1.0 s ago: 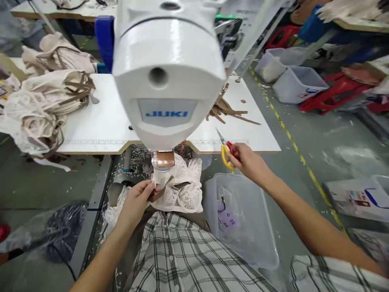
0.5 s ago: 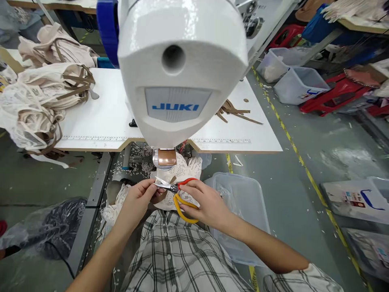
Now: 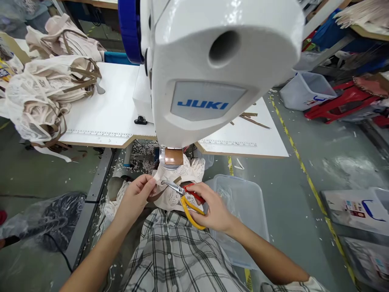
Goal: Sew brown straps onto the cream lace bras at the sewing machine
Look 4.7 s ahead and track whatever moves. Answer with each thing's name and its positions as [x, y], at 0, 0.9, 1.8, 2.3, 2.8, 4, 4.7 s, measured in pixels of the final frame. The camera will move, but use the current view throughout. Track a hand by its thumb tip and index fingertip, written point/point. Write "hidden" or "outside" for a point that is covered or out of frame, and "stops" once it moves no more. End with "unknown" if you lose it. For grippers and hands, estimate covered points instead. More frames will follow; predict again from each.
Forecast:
red and yellow handled scissors: [186, 196] [186, 197] [223, 127] stops
cream lace bra with brown strap: [177, 180] [177, 182] [187, 173] [195, 172] [193, 163] [190, 164] [184, 165]
left hand: [155, 178]/[155, 189] [154, 178]/[156, 184] [178, 190]/[172, 196] [175, 170]/[176, 163] [171, 161]/[172, 153] [169, 161]/[169, 156] [163, 163]/[165, 157]
right hand: [190, 209]/[186, 188] [191, 201]/[184, 190] [186, 213]/[171, 190] [188, 144]/[189, 144] [183, 133]/[188, 136] [181, 134]/[180, 138] [182, 141]/[179, 138]

